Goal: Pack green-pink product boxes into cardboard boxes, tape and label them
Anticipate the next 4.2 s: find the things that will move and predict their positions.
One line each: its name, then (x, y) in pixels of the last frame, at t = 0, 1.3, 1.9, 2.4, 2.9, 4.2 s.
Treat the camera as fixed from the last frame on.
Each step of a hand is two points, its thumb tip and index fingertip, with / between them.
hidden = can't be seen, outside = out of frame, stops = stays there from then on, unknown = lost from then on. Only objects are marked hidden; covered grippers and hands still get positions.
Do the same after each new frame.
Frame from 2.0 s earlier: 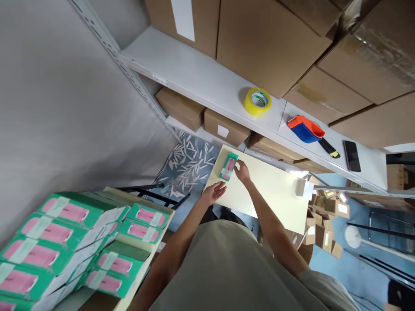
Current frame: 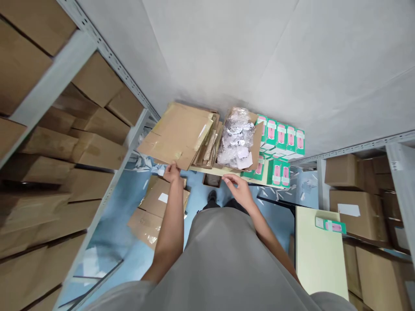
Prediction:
brown cardboard shipping box: (175, 136) (387, 305) outside (383, 310) (379, 310) outside
left hand: (176, 160)/(174, 164) (345, 246)/(350, 239) (386, 295)/(380, 284) (371, 270)/(368, 266) (367, 270)/(363, 264) (349, 280)/(363, 273)
right hand: (225, 179)/(221, 178) outside outside outside outside outside

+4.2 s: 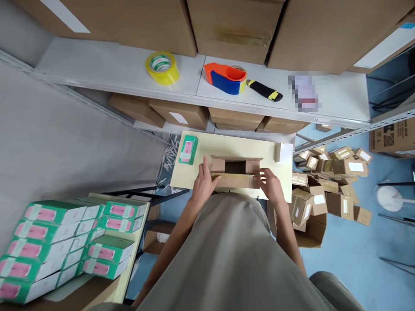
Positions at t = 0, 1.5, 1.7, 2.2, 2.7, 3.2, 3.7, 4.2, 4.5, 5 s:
orange and blue tape dispenser: (226, 78) (226, 78) (226, 78) (221, 82) (232, 167) (230, 180) (232, 182) (231, 183) (231, 185) (243, 172)
left hand: (220, 176)/(212, 159) (214, 157)/(212, 152) (216, 125)/(218, 122) (215, 126)/(215, 121) (225, 179)/(223, 177) (220, 169)/(221, 170) (222, 174)/(220, 173) (220, 178)/(219, 176) (219, 177)/(219, 178) (195, 164)/(195, 169)
right hand: (255, 177)/(255, 168) (246, 157)/(250, 148) (232, 113)/(237, 96) (224, 97)/(228, 90) (227, 178)/(227, 171) (229, 190)/(232, 181) (234, 193)/(239, 185) (232, 193)/(238, 185) (230, 193)/(240, 188) (242, 179)/(254, 176)

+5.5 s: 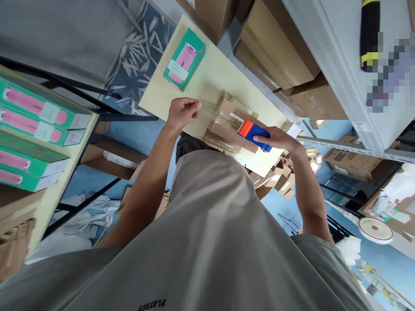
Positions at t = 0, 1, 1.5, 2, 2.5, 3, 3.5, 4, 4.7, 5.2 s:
brown cardboard shipping box: (230, 126) (238, 130) (244, 135) (247, 135) (252, 148) (243, 134) (242, 132) (243, 120) (251, 125) (242, 134)
orange and blue tape dispenser: (254, 135) (253, 137) (284, 155) (280, 143) outside outside stops
left hand: (204, 101)/(198, 105) (234, 114)/(238, 105) (238, 114)/(237, 104) (241, 114)/(239, 104) (315, 47)/outside (219, 111)/(212, 96) (226, 121)/(221, 120) (206, 131)/(209, 122) (205, 97)/(208, 110) (220, 137)/(211, 112)
right hand: (250, 139)/(258, 142) (248, 143)/(255, 146) (276, 156)/(284, 160) (271, 142)/(274, 143) outside (296, 94)/(320, 79) (262, 137)/(252, 137) (253, 147)/(246, 142) (279, 148)/(262, 139) (243, 139)/(262, 139)

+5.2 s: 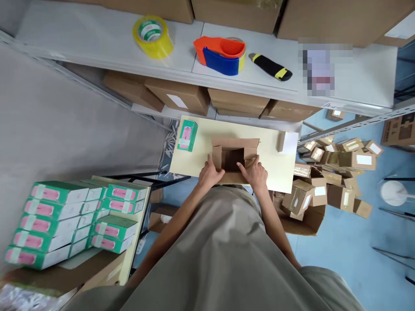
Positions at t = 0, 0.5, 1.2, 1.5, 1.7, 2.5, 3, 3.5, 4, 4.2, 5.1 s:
brown cardboard shipping box: (233, 160) (184, 181) (55, 290) (42, 281) (71, 254) (78, 249) (78, 248) (83, 247) (58, 266) (63, 266) (158, 200)
small crumpled paper wad: hidden hidden hidden hidden hidden outside (2, 299) (2, 299) (2, 299) hidden hidden
white folded packing sheet: hidden hidden hidden hidden hidden hidden (51, 306) outside (52, 269) (70, 261) (149, 207)
left hand: (222, 170)/(209, 155) (166, 195)/(168, 193) (70, 308)/(91, 292) (53, 306)/(68, 290) outside/(58, 301) outside (57, 309)/(52, 299) outside (40, 289)/(26, 285) (63, 287)/(52, 279) (128, 222)/(129, 211)
right hand: (240, 163)/(259, 156) (201, 176)/(218, 167) (82, 238)/(109, 226) (60, 227)/(92, 217) (74, 218)/(99, 213) (78, 215)/(100, 212) (73, 217)/(96, 213) (75, 219)/(96, 215) (73, 224)/(96, 217) (68, 227)/(96, 220) (184, 182)/(194, 188)

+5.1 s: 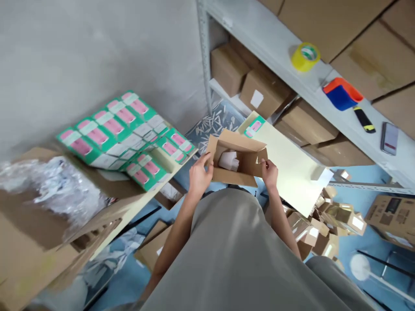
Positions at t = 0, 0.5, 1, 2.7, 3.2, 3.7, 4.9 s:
green-pink product box: (255, 127) (255, 127) (255, 127) hidden (288, 155) (286, 159) (279, 158)
brown cardboard shipping box: (237, 159) (280, 157) stops
white folded packing sheet: (228, 161) (282, 157) (284, 156) (270, 154) hidden hidden (275, 148)
left hand: (210, 162)/(213, 154) (261, 149)/(262, 146) (260, 133)/(250, 125) unknown
right hand: (263, 157)/(261, 167) (305, 163)/(298, 169) (310, 165)/(307, 166) (272, 161)/(269, 160) (294, 167)/(300, 159) (292, 170)/(296, 160) (304, 168)/(295, 171)

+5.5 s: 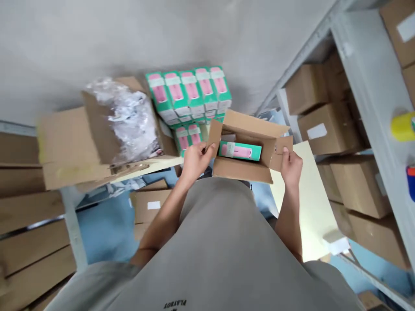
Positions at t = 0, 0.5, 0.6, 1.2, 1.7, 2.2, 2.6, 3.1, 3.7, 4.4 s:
green-pink product box: (240, 152) (200, 140) (202, 141) (204, 142) (204, 142) (204, 142) (204, 142) (204, 142) (204, 142) (228, 149)
brown cardboard shipping box: (246, 148) (200, 133) (203, 134) (199, 136) (199, 136) (199, 136) (199, 136) (199, 136) (197, 135) (234, 147)
white folded packing sheet: (228, 138) (184, 134) hidden hidden hidden hidden hidden hidden hidden hidden
crumpled clear plastic piece: hidden hidden hidden hidden (108, 116) (186, 138) (185, 137) (185, 137) (185, 137) (221, 139)
crumpled white paper wad: hidden hidden hidden hidden hidden hidden (133, 100) (141, 95) (208, 138) (240, 151)
left hand: (213, 146)/(206, 157) (167, 145)/(171, 151) (171, 145)/(176, 147) (119, 114)/(121, 113) (108, 115)/(104, 107) (184, 141)/(189, 131) (142, 92)/(126, 94) (127, 87)/(130, 87) (178, 141)/(171, 128) (208, 142)/(210, 137)
right hand: (285, 146)/(281, 161) (229, 119)/(232, 128) (229, 120)/(231, 129) (219, 118)/(225, 121) (219, 112)/(225, 118) (223, 113)/(225, 115) (224, 115)/(225, 117) (228, 116)/(229, 119) (212, 126)/(222, 120) (265, 151)/(261, 154)

